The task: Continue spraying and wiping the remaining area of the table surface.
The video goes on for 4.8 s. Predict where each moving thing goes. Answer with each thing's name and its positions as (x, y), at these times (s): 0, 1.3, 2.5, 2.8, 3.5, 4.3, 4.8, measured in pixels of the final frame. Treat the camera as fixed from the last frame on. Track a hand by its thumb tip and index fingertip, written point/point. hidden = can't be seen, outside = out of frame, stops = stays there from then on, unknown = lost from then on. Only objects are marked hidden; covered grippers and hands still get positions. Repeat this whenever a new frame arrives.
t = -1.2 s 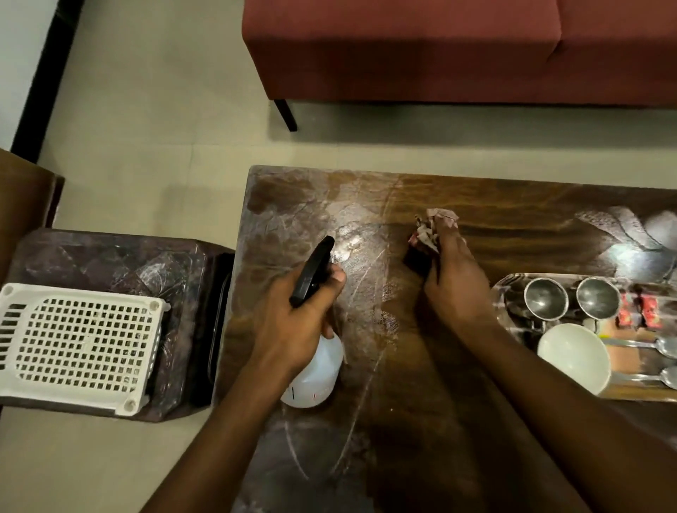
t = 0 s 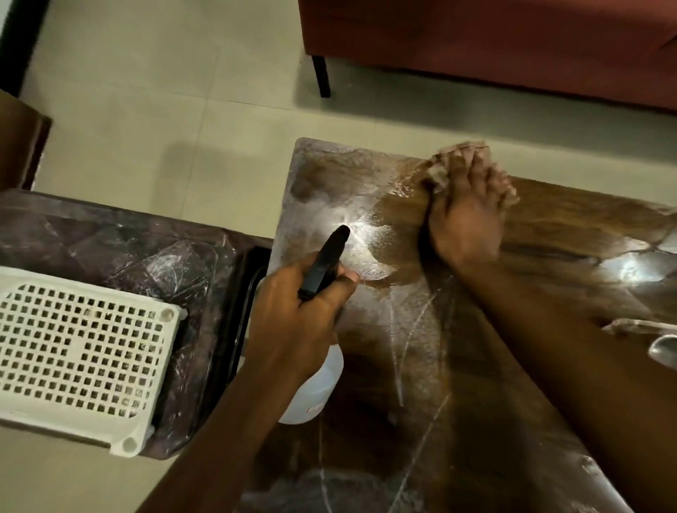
white spray bottle with black nozzle: (312, 349) (267, 393) (284, 509) outside outside outside outside
red checkered cloth: (472, 175) (411, 206) (411, 397) (350, 308) (264, 347) (323, 490) outside
left hand: (351, 271)/(344, 296) (314, 326)/(314, 333) (334, 431)/(332, 423) (301, 426)/(300, 422) (252, 453)/(260, 433) outside outside
right hand: (442, 189)/(462, 154) (418, 239)/(412, 199) (430, 414)/(401, 374) (339, 348)/(329, 304) (279, 409)/(254, 375) outside/(327, 497) outside

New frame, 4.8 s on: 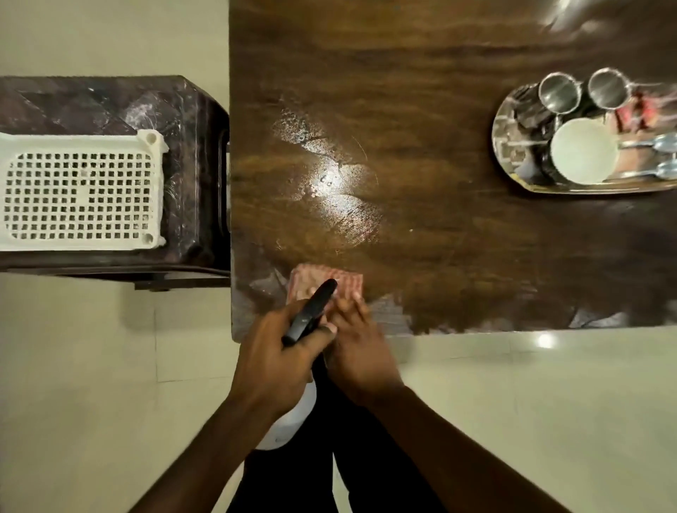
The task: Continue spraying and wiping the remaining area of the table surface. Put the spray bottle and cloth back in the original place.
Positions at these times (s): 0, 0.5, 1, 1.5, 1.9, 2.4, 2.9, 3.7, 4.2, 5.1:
white spray bottle with black nozzle: (293, 383) (293, 421) (231, 443) (186, 461) (187, 462) (53, 491) hidden outside outside outside
red checkered cloth: (325, 291) (523, 320) (404, 269) (242, 298) (241, 306) (322, 330) (172, 380) outside (21, 170) (108, 188)
left hand: (331, 323)/(325, 334) (330, 354)/(331, 360) (265, 373)/(268, 375) (213, 388)/(224, 382) (210, 386)/(215, 381) (75, 408)/(68, 396) unknown
right hand: (322, 337)/(311, 300) (486, 342)/(507, 310) (398, 302)/(399, 265) (261, 315)/(234, 291) (269, 348)/(238, 322) (343, 336)/(328, 305) (112, 437)/(192, 299) outside (9, 182)/(38, 162) (115, 203)/(131, 185)

